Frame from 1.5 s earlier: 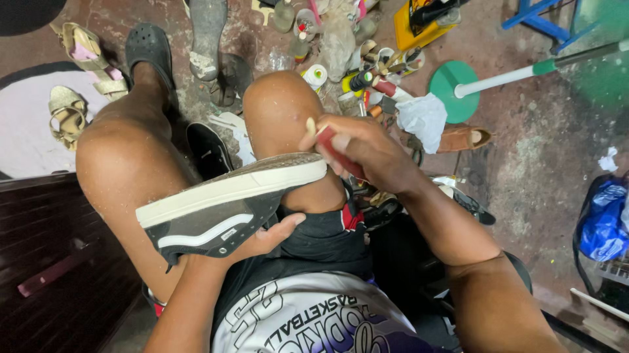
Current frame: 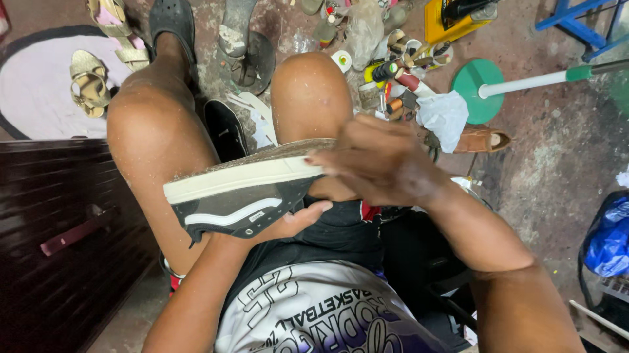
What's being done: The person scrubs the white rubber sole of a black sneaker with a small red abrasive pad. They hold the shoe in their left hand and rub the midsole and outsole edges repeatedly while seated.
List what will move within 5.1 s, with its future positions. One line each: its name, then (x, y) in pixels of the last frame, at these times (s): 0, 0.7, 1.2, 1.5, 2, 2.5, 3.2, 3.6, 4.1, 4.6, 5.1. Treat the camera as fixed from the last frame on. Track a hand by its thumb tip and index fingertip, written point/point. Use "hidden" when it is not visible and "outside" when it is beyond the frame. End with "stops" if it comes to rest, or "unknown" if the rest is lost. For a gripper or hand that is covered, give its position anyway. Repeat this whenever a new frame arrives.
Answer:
black sneaker with white stripe and sole: (248, 193) (235, 195) (240, 198) (238, 196) (245, 204) (238, 197) (246, 185) (224, 196) (154, 191) (249, 159) (288, 137)
small red abrasive pad: (314, 162) (297, 167) (319, 170) (291, 171) (296, 156) (292, 168) (397, 110) (397, 137) (413, 129) (321, 184) (336, 178)
left hand: (325, 210)/(311, 166) (316, 206)/(300, 161) (317, 211)/(305, 166) (317, 207)/(302, 177) (327, 213)/(315, 169) (316, 212)/(298, 186) (311, 201)/(307, 165) (297, 206)/(291, 165) (239, 211)/(229, 163) (187, 119)/(257, 108) (225, 118)/(270, 113)
right hand: (319, 174)/(303, 155) (310, 196)/(292, 164) (329, 174)/(302, 162) (320, 193)/(298, 167) (291, 173)/(273, 146) (302, 186)/(281, 160) (357, 149)/(370, 106) (382, 154)/(367, 126) (388, 146)/(379, 127) (323, 174)/(291, 158) (320, 189)/(309, 156)

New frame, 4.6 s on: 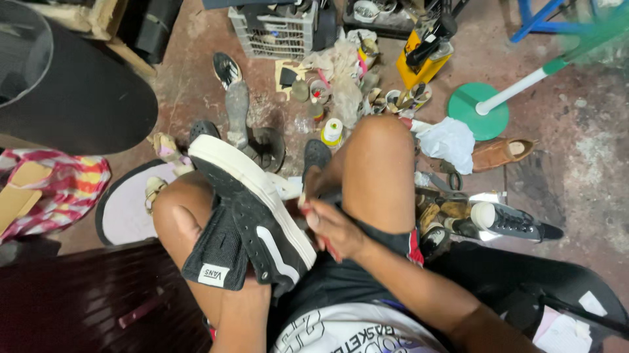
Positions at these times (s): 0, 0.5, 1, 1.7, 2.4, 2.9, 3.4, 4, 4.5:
black sneaker with white stripe and sole: (251, 216) (286, 195) (288, 185) (290, 246) (286, 254) (286, 251) (295, 248) stops
small red abrasive pad: (316, 226) (333, 219) (332, 211) (349, 239) (285, 204) (282, 182) (337, 215) (305, 221) (296, 221)
left hand: (203, 197)/(250, 178) (238, 191)/(269, 179) (221, 213)/(202, 197) (250, 173)/(263, 188) (257, 179)/(269, 171) (259, 179)/(275, 173) (271, 173)/(287, 171) (278, 172)/(293, 163) (278, 173)/(297, 163)
right hand: (311, 216)/(292, 211) (317, 230)/(310, 206) (315, 219)/(312, 195) (341, 253)/(336, 237) (281, 207)/(282, 191) (282, 178)/(281, 184) (333, 226)/(329, 203) (308, 225)/(295, 210) (312, 228)/(298, 214)

